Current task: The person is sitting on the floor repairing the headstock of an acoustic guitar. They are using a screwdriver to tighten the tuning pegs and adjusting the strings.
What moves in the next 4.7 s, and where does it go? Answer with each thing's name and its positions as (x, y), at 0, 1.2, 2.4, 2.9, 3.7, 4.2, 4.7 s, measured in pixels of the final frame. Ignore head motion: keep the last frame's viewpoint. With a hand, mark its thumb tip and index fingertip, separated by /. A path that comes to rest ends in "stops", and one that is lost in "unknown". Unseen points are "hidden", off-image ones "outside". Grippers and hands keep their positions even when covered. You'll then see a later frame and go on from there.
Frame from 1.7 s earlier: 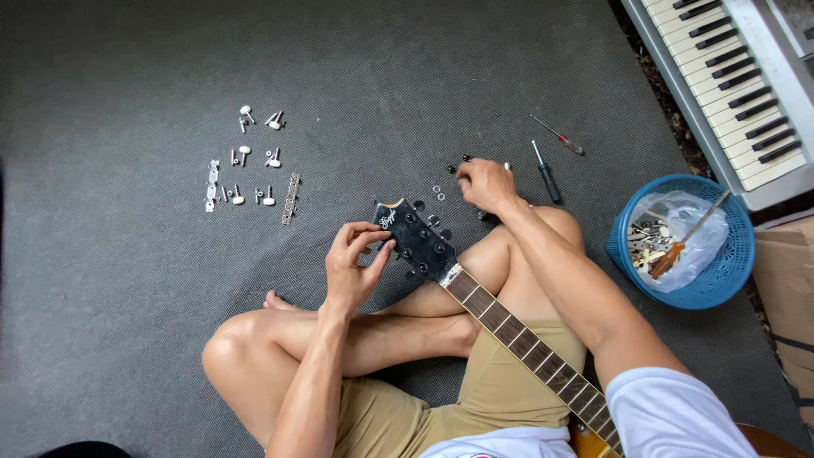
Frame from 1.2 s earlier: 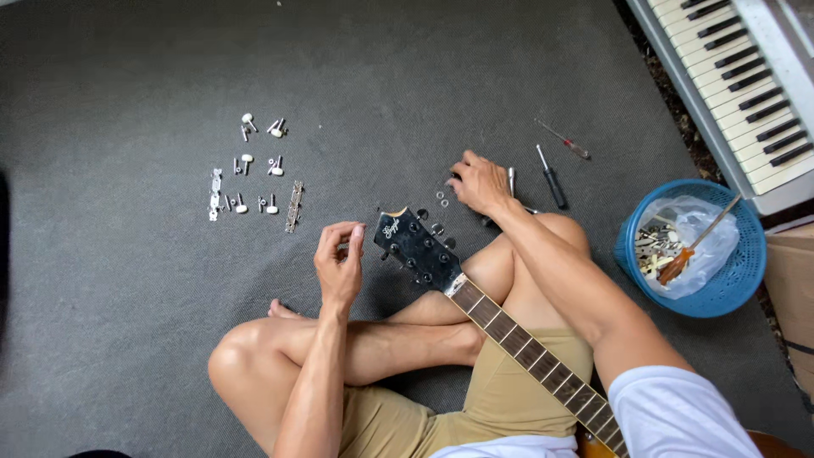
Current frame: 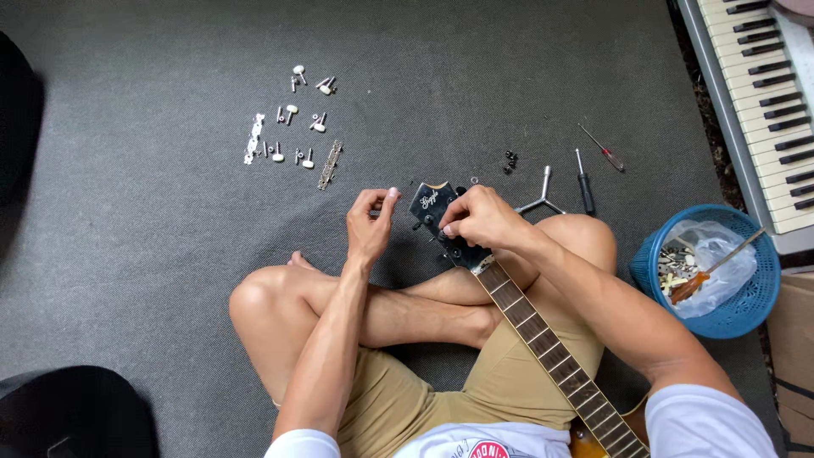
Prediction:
left hand: (392, 188)/(396, 195) (397, 190)/(400, 197) (430, 218)/(427, 215) (432, 218)/(426, 214) (435, 219)/(419, 211) (431, 218)/(421, 214) (428, 222)/(429, 215)
right hand: (449, 231)/(445, 235) (434, 234)/(468, 224) (486, 177)/(484, 175) (487, 176)/(483, 176) (486, 176)/(484, 177) (485, 177)/(484, 178) (527, 165)/(528, 161)

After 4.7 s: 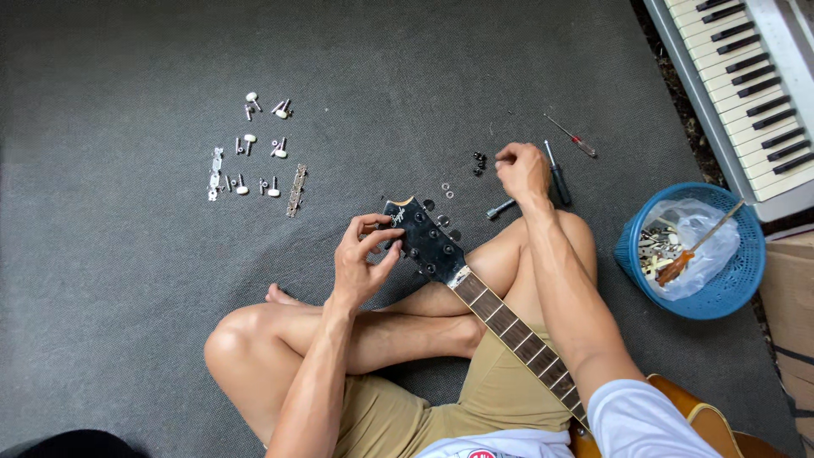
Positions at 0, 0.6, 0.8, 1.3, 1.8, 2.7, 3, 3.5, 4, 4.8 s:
small black tuner bushing: hidden hidden (475, 170) (439, 261) (435, 263) stops
small black tuner bushing: hidden hidden hidden hidden hidden hidden hidden (486, 159) (444, 193) (424, 213)
left hand: (400, 240)/(400, 234) (372, 226)/(370, 213) (369, 226)/(367, 213) (369, 223)/(368, 213) (369, 226)/(369, 215) stops
right hand: (500, 162)/(500, 157) (479, 175)/(479, 173) (474, 172)/(477, 166) (444, 267)/(436, 259) (437, 263)/(433, 260) (459, 194)/(488, 215) (488, 167)/(487, 162) (493, 167)/(487, 164) (447, 191)/(441, 184) (426, 217)/(416, 203)

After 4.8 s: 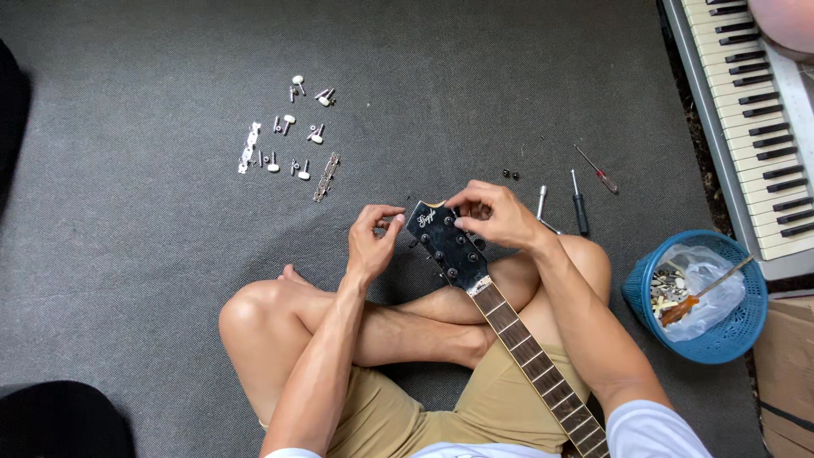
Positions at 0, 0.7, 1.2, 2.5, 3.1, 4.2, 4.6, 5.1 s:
small black tuner bushing: (506, 173) (506, 173) (506, 173) (461, 234) stops
small black tuner bushing: (515, 176) (515, 176) (515, 176) (515, 176) (515, 176) (520, 180) (511, 180) (486, 247)
right hand: (456, 220)/(448, 205) (448, 226)/(446, 218) (526, 166)/(526, 162) (464, 236)/(461, 228) (464, 242)/(456, 232) (515, 187)/(515, 172) (513, 180)/(510, 178) (490, 245)/(487, 238)

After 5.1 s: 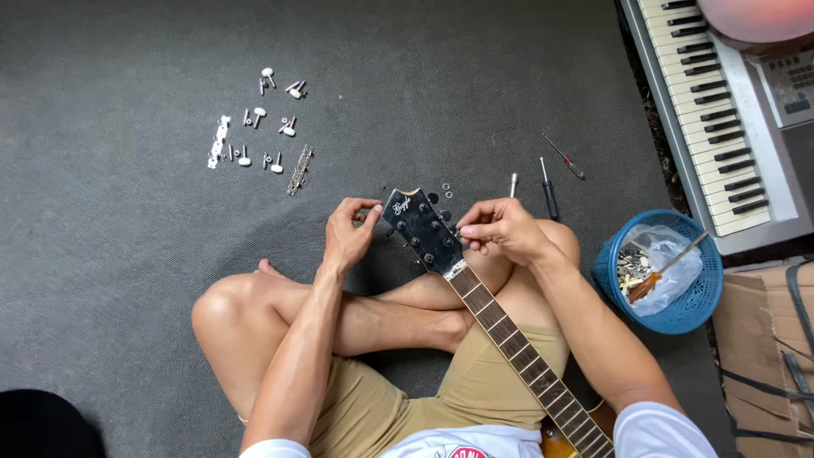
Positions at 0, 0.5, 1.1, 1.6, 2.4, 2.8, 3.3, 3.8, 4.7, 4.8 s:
Y-shaped metal socket wrench: (513, 197) (513, 197) (513, 197) (513, 197) (514, 174) (410, 209) (386, 222) (396, 218) stops
acoustic guitar with black headstock: (502, 332) (502, 332) (502, 332) (502, 332) (502, 332) (505, 333) (504, 334) (490, 319) (422, 260) (421, 254)
left hand: (378, 208)/(380, 204) (378, 208)/(380, 203) (378, 210)/(381, 204) (380, 210)/(382, 204) (375, 209)/(378, 204) (388, 230)/(392, 222) (398, 234)/(392, 220) (405, 235)/(403, 224) stops
right hand: (463, 232)/(460, 225) (452, 245)/(449, 238) (448, 249)/(446, 238) (477, 217)/(477, 209) (510, 170)/(514, 170) (416, 204)/(419, 201) (395, 223)/(403, 218) (418, 213)/(409, 202) (387, 231)/(407, 228) (389, 228)/(395, 223)

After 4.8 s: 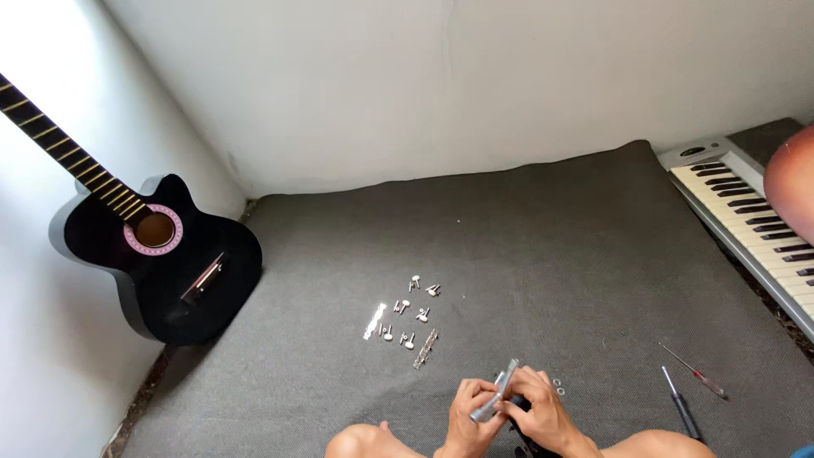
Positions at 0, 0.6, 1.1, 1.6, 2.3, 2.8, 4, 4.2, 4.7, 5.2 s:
acoustic guitar with black headstock: (525, 438) (528, 442) outside stops

